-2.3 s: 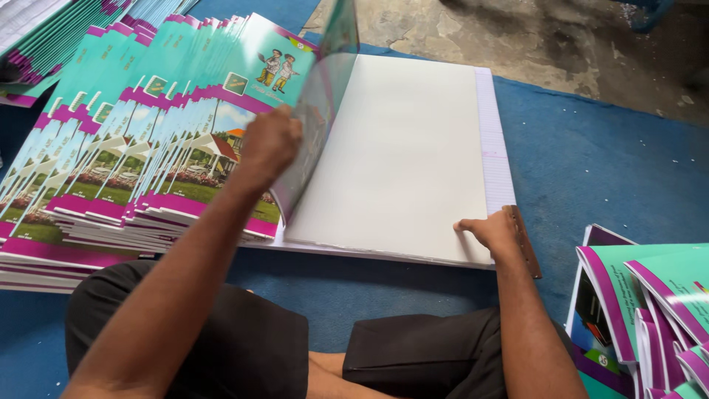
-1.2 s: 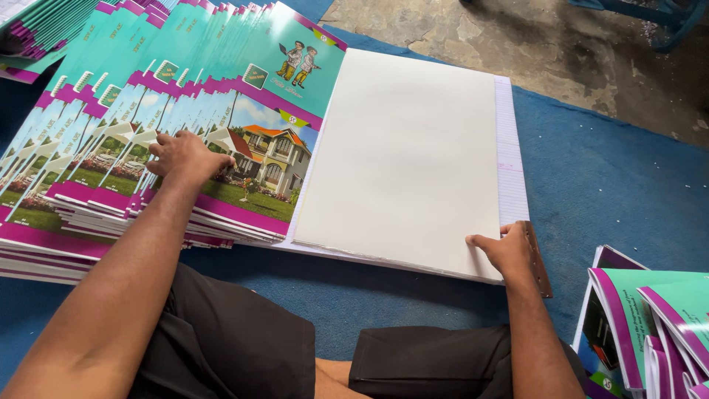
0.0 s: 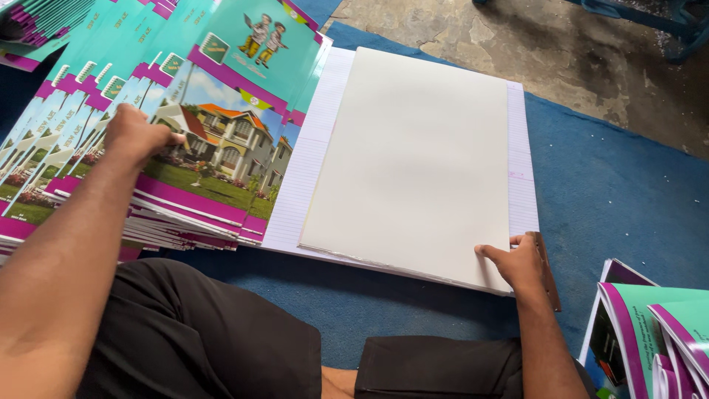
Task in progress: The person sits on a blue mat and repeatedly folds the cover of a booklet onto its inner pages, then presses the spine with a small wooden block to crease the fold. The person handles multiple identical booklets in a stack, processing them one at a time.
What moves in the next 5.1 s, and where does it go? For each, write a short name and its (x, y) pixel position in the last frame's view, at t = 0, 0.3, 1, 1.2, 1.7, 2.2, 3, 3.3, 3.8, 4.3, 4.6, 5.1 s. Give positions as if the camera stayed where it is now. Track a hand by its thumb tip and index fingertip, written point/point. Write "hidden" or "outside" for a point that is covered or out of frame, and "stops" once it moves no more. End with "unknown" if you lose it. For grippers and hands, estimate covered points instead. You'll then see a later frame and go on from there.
teal and magenta booklet: (227, 116) (201, 107) (195, 96) (189, 95) (183, 94) (177, 94) stops
left hand: (183, 141)/(140, 123) (152, 134)/(105, 116) (177, 144)/(166, 117) (192, 147)/(166, 119) (197, 137)/(171, 97) (297, 151)/(291, 150) (326, 179)/(313, 174) (324, 167)/(317, 186) (322, 168)/(320, 185) (323, 213)/(320, 214) (318, 211)/(315, 210) (322, 205)/(318, 196)
right hand: (479, 247)/(512, 241) (478, 247)/(512, 242) (479, 251)/(514, 245) (479, 251)/(515, 245) (475, 244)/(515, 243) (491, 240)/(521, 234) (510, 230)/(507, 216) (514, 231)/(508, 215) (518, 239)/(502, 230) (507, 237)/(499, 226) (492, 250)/(497, 258) (494, 248)/(496, 257)

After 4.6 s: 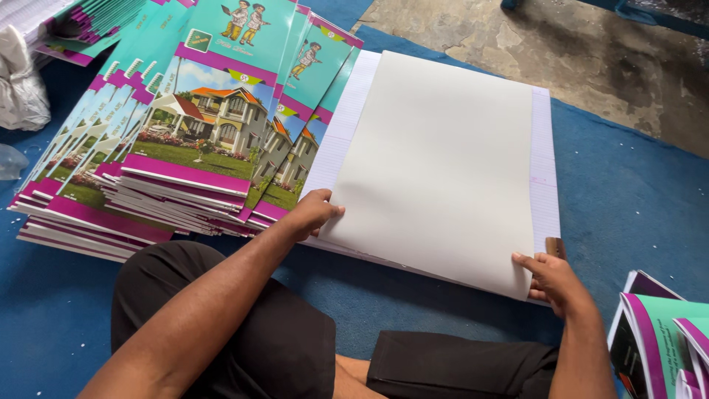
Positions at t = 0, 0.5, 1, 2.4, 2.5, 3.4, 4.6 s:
teal and magenta booklet: (441, 168) (444, 170) (447, 167) (455, 166) (457, 166) (473, 172) (452, 149)
left hand: (344, 208)/(340, 207) (348, 201)/(344, 194) (351, 204)/(353, 210) (399, 232)/(398, 233) (377, 222)/(373, 221) (373, 209)/(368, 207) (411, 174)/(401, 179)
right hand: (515, 254)/(520, 264) (517, 253)/(519, 263) (523, 247)/(523, 253) (533, 249)/(546, 235) (538, 248)/(549, 232) (573, 221)/(567, 215) (448, 158)/(468, 137)

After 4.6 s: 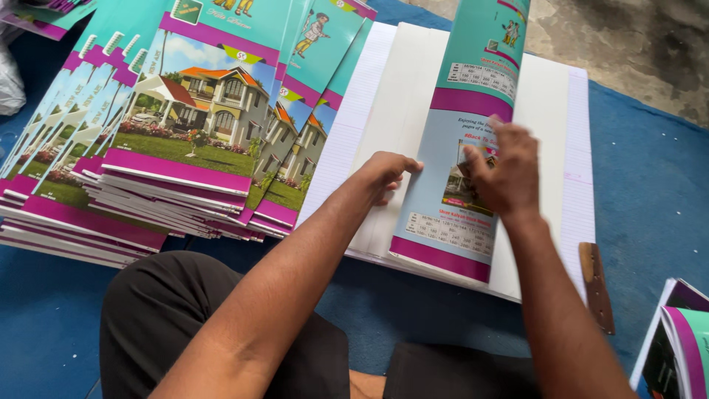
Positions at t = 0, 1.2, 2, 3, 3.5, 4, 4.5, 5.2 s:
teal and magenta booklet: (468, 139) (449, 148) (449, 149) (453, 144) stops
small brown wooden block: (596, 288) (596, 288) (596, 288) (596, 288) (596, 285) (595, 282) (593, 222) (498, 162)
left hand: (422, 168)/(410, 172) (389, 160)/(388, 158) (392, 165)/(390, 159) (420, 201)/(438, 158) (425, 202)/(440, 162) (424, 199)/(441, 164) (424, 201)/(442, 162) (425, 194)/(452, 159)
right hand: (467, 153)/(490, 128) (433, 163)/(468, 126) (433, 164)/(467, 127) (437, 163)/(459, 133) (531, 194)/(535, 179) (582, 271)/(605, 260) (580, 229)/(586, 224) (500, 173)/(496, 152)

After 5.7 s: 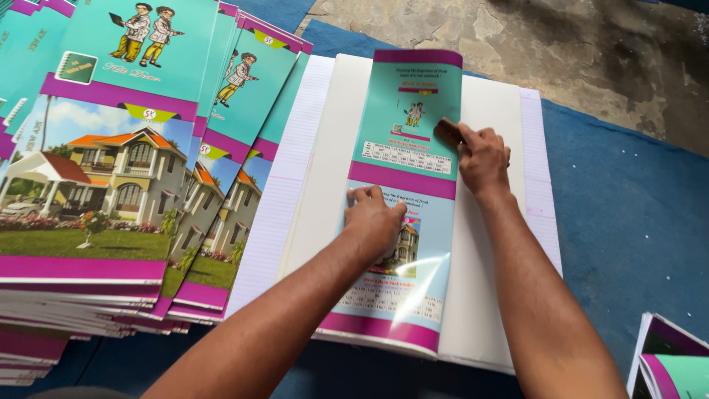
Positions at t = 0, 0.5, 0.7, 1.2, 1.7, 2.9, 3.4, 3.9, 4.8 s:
teal and magenta booklet: (401, 194) (398, 194) (396, 190) (396, 195) (395, 191) (395, 197) (398, 197) (398, 203) (366, 183)
small brown wooden block: (456, 139) (462, 90) (461, 82) (449, 105) (448, 160) outside (523, 397) (604, 369) outside
left hand: (388, 235)/(402, 205) (386, 237)/(398, 203) (386, 235)/(397, 202) (384, 232)/(399, 205) (388, 220)/(396, 206) (367, 253)/(392, 196) (377, 239)/(384, 214) (463, 292)/(432, 230) (381, 240)/(376, 206)
right hand: (462, 147)/(458, 126) (464, 101)/(469, 83) (463, 93)/(469, 79) (454, 117)/(456, 98) (448, 162)/(444, 143) (447, 336)/(424, 314) (474, 310)/(466, 286) (550, 307)/(563, 292) (491, 300)/(530, 288)

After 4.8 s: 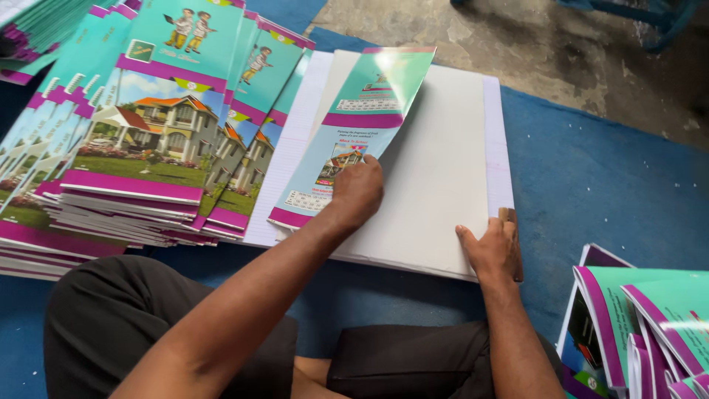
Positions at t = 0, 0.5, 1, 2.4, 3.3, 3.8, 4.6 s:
teal and magenta booklet: (354, 135) (312, 102) (218, 128) (205, 121) stops
teal and magenta booklet: (415, 172) (415, 172) (415, 172) (401, 158) (422, 153) (413, 152) (391, 135)
left hand: (368, 180)/(363, 155) (296, 114)/(275, 103) (174, 131)/(160, 114) (291, 163)/(291, 172) (337, 183)/(335, 173) (332, 192)/(332, 185) (350, 173)/(347, 184)
right hand: (457, 229)/(490, 220) (458, 230)/(492, 218) (463, 230)/(494, 222) (487, 217)/(492, 200) (490, 189)/(493, 166) (420, 190)/(420, 167) (371, 180)/(369, 161)

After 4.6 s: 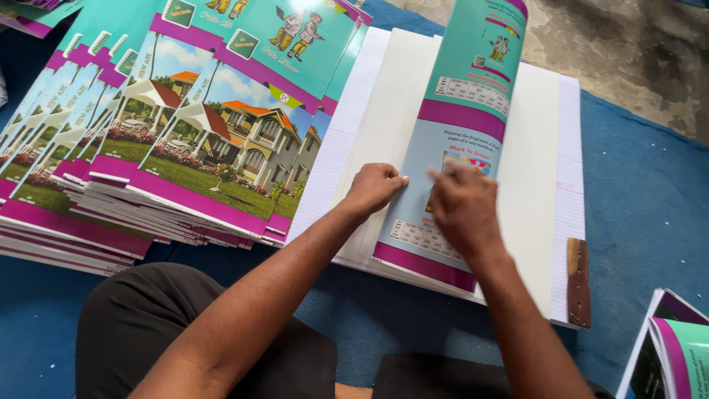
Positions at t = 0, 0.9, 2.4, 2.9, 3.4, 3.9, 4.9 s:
teal and magenta booklet: (456, 142) (451, 155) (452, 148) stops
small brown wooden block: (578, 282) (578, 282) (578, 282) (578, 282) (590, 286) (596, 278) (501, 135)
left hand: (406, 181)/(399, 191) (383, 173)/(381, 167) (412, 205)/(428, 170) (413, 200)/(432, 164) (413, 202)/(434, 163) (413, 202)/(435, 163) (422, 190)/(427, 166)
right hand: (433, 194)/(432, 172) (442, 166)/(472, 133) (439, 168)/(461, 140) (478, 177)/(491, 156) (550, 256)/(584, 250) (567, 265)/(579, 260) (492, 158)/(492, 141)

